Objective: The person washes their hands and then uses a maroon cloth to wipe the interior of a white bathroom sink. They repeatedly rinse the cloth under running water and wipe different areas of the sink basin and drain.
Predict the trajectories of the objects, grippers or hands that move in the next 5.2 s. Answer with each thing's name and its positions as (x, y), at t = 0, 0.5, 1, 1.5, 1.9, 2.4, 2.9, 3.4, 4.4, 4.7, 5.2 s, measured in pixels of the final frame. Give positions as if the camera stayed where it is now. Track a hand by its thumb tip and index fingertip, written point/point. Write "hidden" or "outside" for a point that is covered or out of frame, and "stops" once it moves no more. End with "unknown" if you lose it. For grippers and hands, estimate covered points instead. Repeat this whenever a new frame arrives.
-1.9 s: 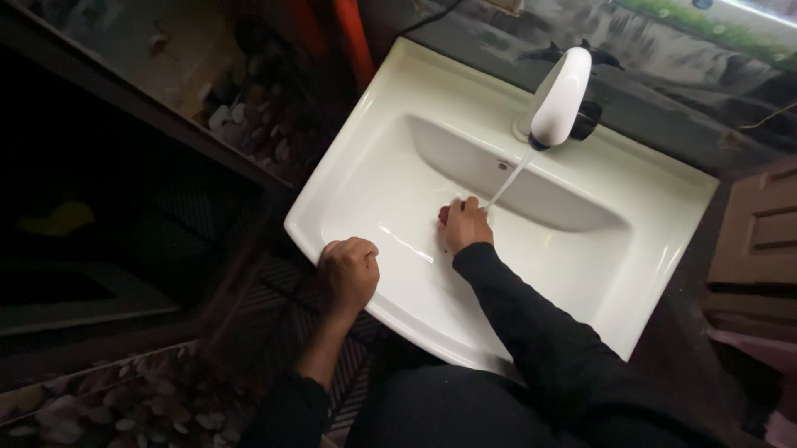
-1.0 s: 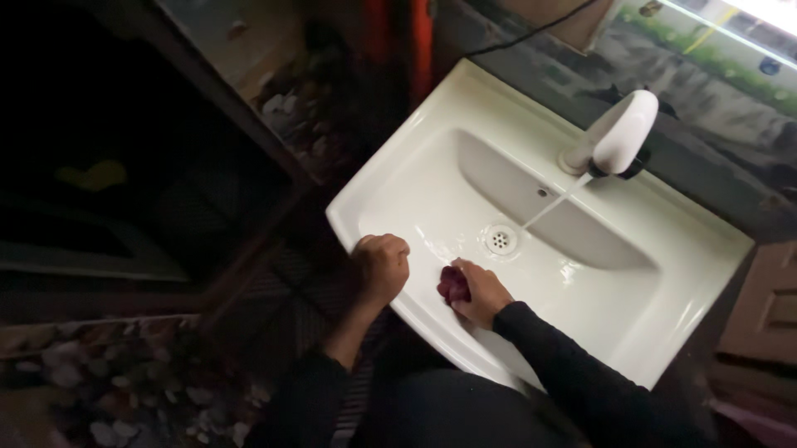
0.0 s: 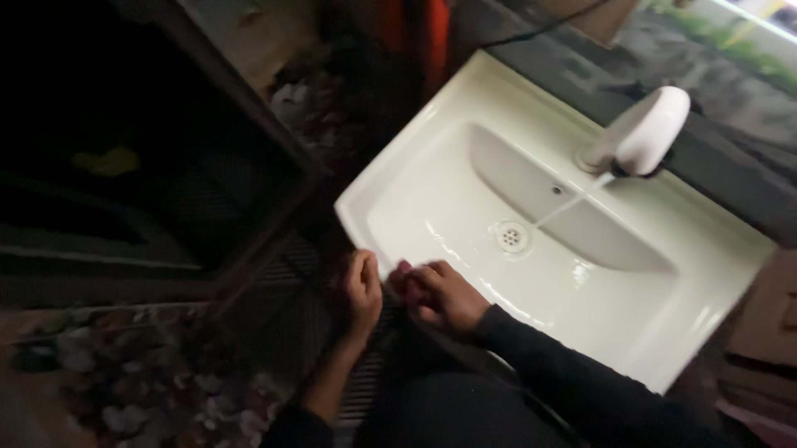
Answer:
maroon cloth: (407, 285) (457, 251) (460, 218) (471, 144) (457, 199) (495, 307) (523, 333) (557, 364) (557, 336) stops
left hand: (372, 257)/(373, 254) (434, 241)/(428, 243) (432, 240)/(425, 243) (429, 240)/(423, 242) (428, 239)/(422, 243) (431, 240)/(417, 252) (429, 242)/(417, 251) (427, 244)/(415, 252) (583, 392)/(565, 368) outside outside
right hand: (426, 312)/(410, 273) (441, 272)/(438, 248) (443, 231)/(444, 231) (453, 161)/(479, 141) (442, 212)/(445, 198) (491, 330)/(474, 310) (559, 302)/(561, 291) (560, 364)/(542, 350) (623, 262)/(620, 262) (666, 254)/(662, 250) (703, 180)/(703, 179)

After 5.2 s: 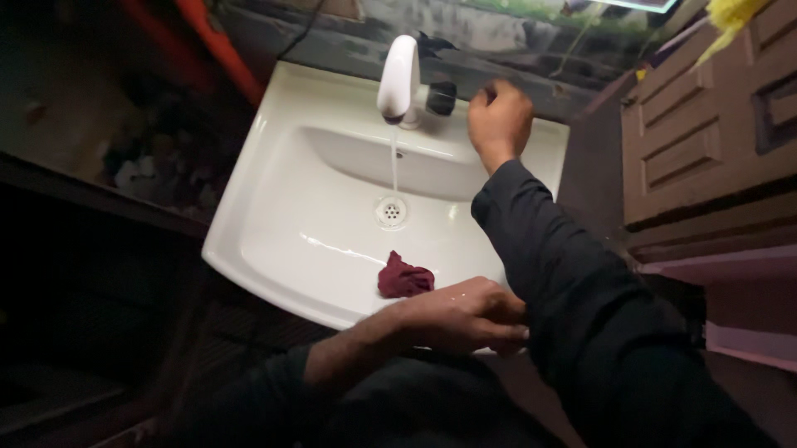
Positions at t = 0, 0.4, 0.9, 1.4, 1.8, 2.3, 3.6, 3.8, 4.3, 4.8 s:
left hand: (528, 334)/(507, 343) (575, 342)/(521, 321) (599, 367)/(556, 354) (625, 328)/(576, 329) (550, 371)/(510, 362) (558, 413)/(562, 406) (541, 374)/(511, 369) (494, 346)/(476, 352) (447, 364)/(432, 367) (467, 426)/(447, 423)
right hand: (483, 95)/(486, 93) (460, 112)/(464, 109) (493, 87)/(495, 81) (465, 117)/(468, 116) (488, 91)/(483, 96) (482, 92)/(479, 92) (316, 225)/(329, 224) (316, 229)/(325, 228) (313, 189)/(314, 189) (315, 178)/(314, 175)

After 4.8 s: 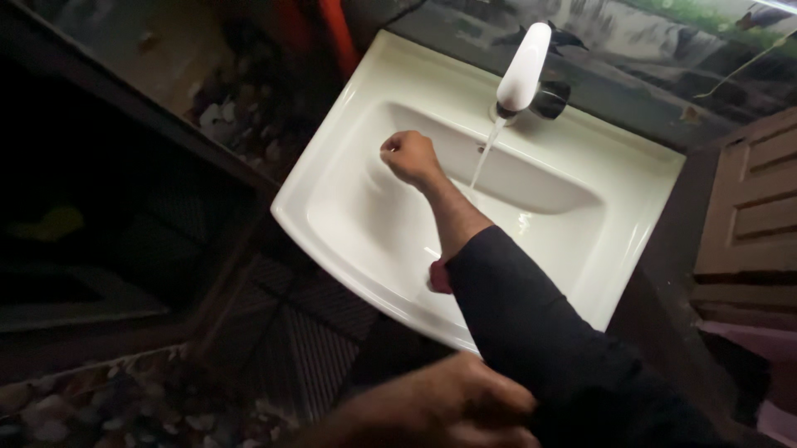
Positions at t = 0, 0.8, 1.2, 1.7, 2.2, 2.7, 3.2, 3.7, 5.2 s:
left hand: outside/(493, 437) (493, 417)/(498, 424) (508, 356)/(474, 347) (543, 324)/(520, 324) (567, 321)/(539, 318) (590, 320)/(583, 321) (516, 345)/(492, 344) (498, 335)/(487, 337) (608, 335)/(604, 322)
right hand: (384, 150)/(383, 146) (388, 107)/(387, 110) (368, 164)/(367, 152) (395, 189)/(391, 192) (380, 214)/(389, 216) (379, 229)/(391, 230) (404, 164)/(401, 163) (393, 159)/(391, 160) (395, 197)/(394, 199)

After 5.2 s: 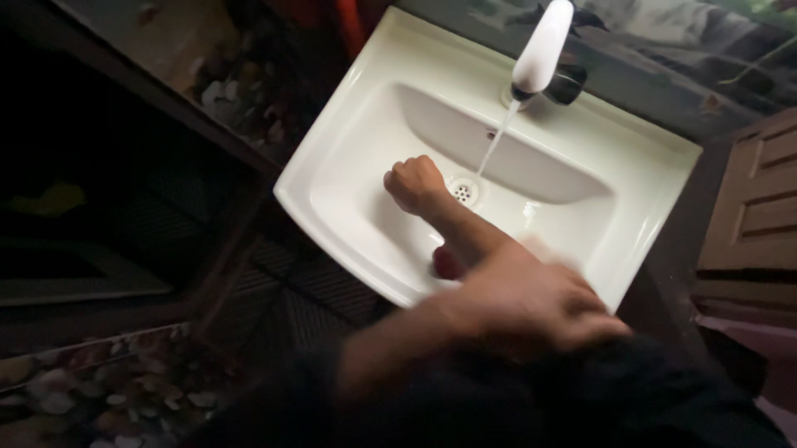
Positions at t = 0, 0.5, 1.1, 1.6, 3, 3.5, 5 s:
left hand: (633, 334)/(626, 321) (416, 164)/(419, 166) (419, 176)/(417, 181) (442, 131)/(441, 137) (406, 184)/(403, 186) (418, 157)/(420, 157) (395, 126)/(400, 139)
right hand: (406, 185)/(405, 187) (438, 242)/(441, 247) (413, 335)/(420, 317) (443, 391)/(464, 366) (369, 293)/(399, 285) (391, 351)/(418, 342) (382, 372)/(404, 356)

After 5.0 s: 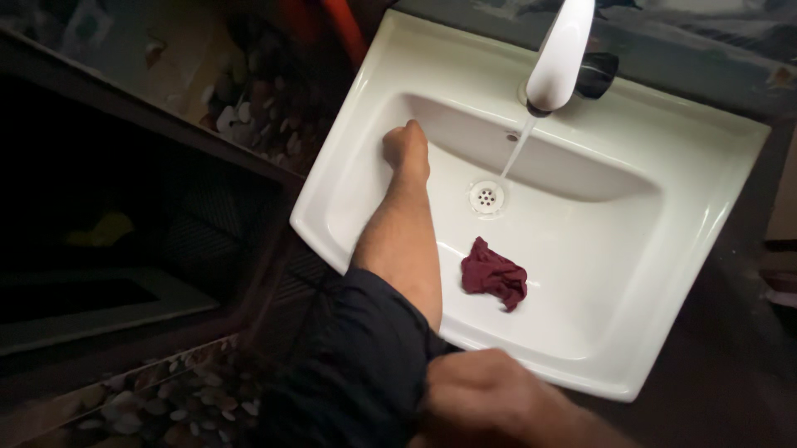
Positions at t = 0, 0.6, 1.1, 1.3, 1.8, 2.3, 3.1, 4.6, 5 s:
maroon cloth: (493, 274) (493, 274) (493, 274) (493, 274) (493, 274) (493, 274) (463, 189) (384, 215) (512, 212)
left hand: (413, 128)/(420, 140) (422, 132)/(426, 133) (431, 131)/(434, 134) (423, 140)/(423, 145) (440, 180)/(439, 182) (425, 191)/(427, 192) (399, 235)/(393, 240) (401, 229)/(395, 234) (403, 230)/(389, 247)
right hand: (428, 436)/(449, 417) (438, 390)/(460, 382) (451, 407)/(448, 387) (438, 447)/(456, 441) (362, 377)/(318, 335) (454, 284)/(446, 252) (448, 209)/(451, 194) (387, 249)/(375, 215) (506, 196)/(489, 195)

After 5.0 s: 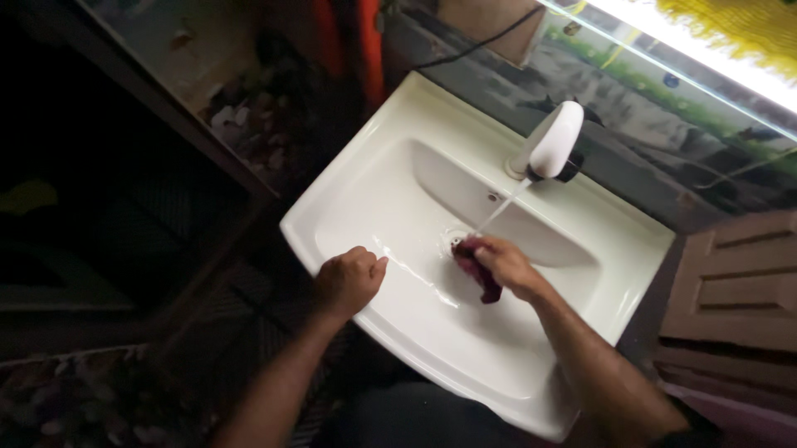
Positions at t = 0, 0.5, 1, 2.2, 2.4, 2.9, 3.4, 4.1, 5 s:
maroon cloth: (477, 268) (491, 241) (429, 265) (445, 279) (443, 271) (453, 295) (428, 289) (465, 232) (454, 286)
right hand: (476, 253)/(461, 249) (538, 214)/(519, 211) (423, 288)/(444, 265) (419, 290)/(429, 288) (422, 279)/(431, 287) (441, 298)/(452, 294) (429, 282)/(435, 289) (479, 233)/(487, 239) (450, 268)/(461, 257)

